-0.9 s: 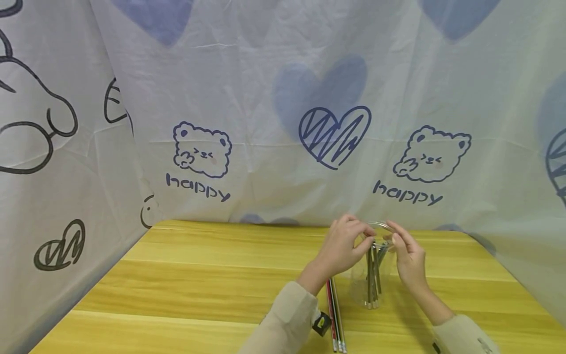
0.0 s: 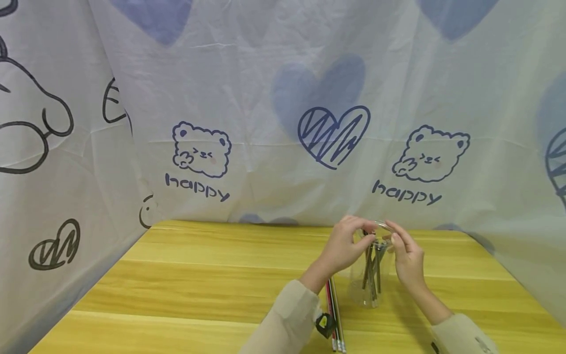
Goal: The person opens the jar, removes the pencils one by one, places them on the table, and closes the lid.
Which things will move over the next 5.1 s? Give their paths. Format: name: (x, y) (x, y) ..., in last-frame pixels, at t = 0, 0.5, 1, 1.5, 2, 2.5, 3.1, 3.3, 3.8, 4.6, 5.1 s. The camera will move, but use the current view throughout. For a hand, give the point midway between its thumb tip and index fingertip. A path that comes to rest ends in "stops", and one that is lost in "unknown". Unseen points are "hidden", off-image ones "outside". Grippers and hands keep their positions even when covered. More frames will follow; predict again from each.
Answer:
black striped pencil: hidden hidden (371, 257) (371, 252) (366, 240) (364, 227) (362, 219) (361, 216) (352, 208) (339, 202) (340, 217)
left hand: (370, 229) (367, 227) (366, 219) (365, 222) (360, 216) (361, 209) (357, 207) (355, 202) (346, 192) (329, 183) (330, 194)

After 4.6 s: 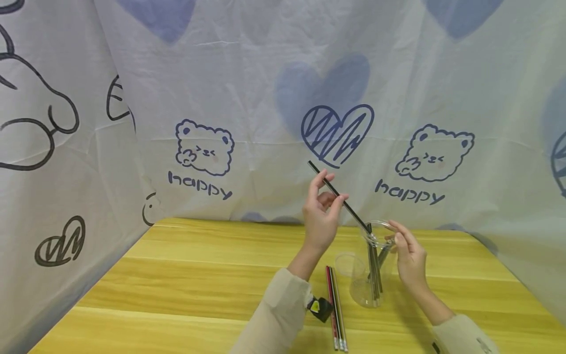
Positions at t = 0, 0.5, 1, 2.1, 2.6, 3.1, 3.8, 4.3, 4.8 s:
black striped pencil: (342, 201) (344, 216) (343, 228) (329, 245) (327, 257) (323, 273) (326, 289) (327, 301) (328, 304)
left hand: (332, 181) (333, 193) (327, 196) (320, 214) (320, 223) (317, 235) (320, 251) (320, 263) (321, 267)

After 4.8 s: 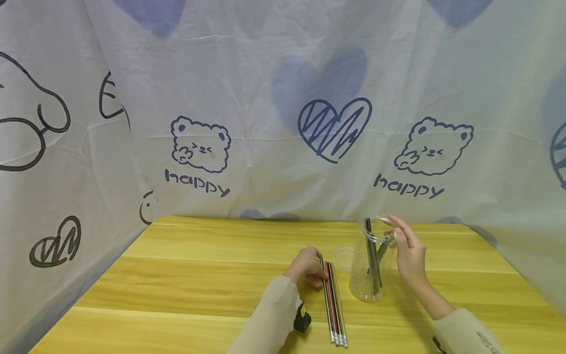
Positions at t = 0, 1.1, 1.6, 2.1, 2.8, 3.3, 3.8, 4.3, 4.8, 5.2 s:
left hand: (320, 263) (323, 267) (322, 262) (322, 256) (333, 242) (351, 224) (360, 220) (366, 226) (369, 230) (370, 230)
right hand: (386, 220) (385, 220) (385, 221) (379, 227) stops

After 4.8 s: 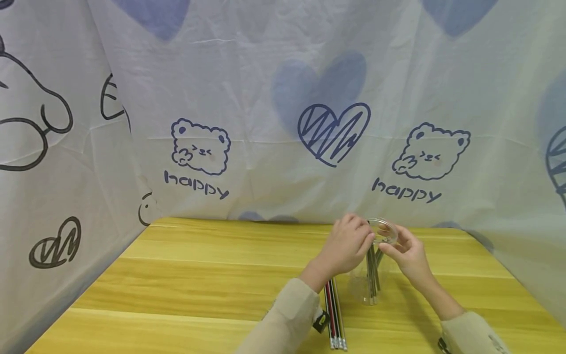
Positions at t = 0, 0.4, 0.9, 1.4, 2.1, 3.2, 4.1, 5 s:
blue and black striped pencil: hidden hidden hidden (376, 247) (372, 232) (334, 210) (317, 232) (315, 256)
left hand: (367, 233) (369, 233) (371, 233) (368, 219) (354, 205) (299, 188) (295, 194) (303, 213)

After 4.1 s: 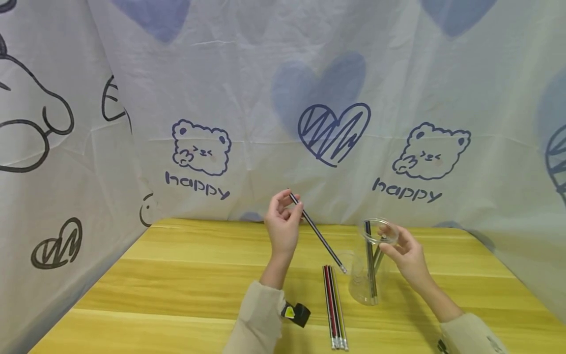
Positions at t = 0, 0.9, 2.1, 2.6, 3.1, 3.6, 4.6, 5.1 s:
blue and black striped pencil: (317, 233) (315, 256) (318, 282) (323, 294) (322, 300) (324, 304) stops
left hand: (295, 195) (303, 214) (313, 240) (318, 252) (318, 261) (318, 264) (316, 259) (322, 247)

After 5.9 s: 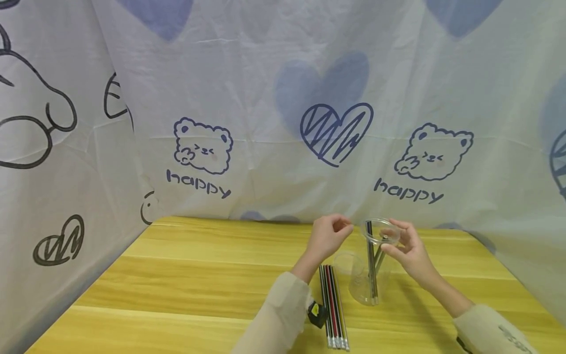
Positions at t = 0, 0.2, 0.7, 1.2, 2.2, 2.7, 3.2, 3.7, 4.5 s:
dark striped pencil: hidden hidden hidden hidden (377, 260) (378, 261) (376, 259) (376, 252) (375, 240)
left hand: (348, 223) (353, 220) (360, 219) (365, 221) (377, 232) (380, 234) (380, 230) (372, 219) (367, 209)

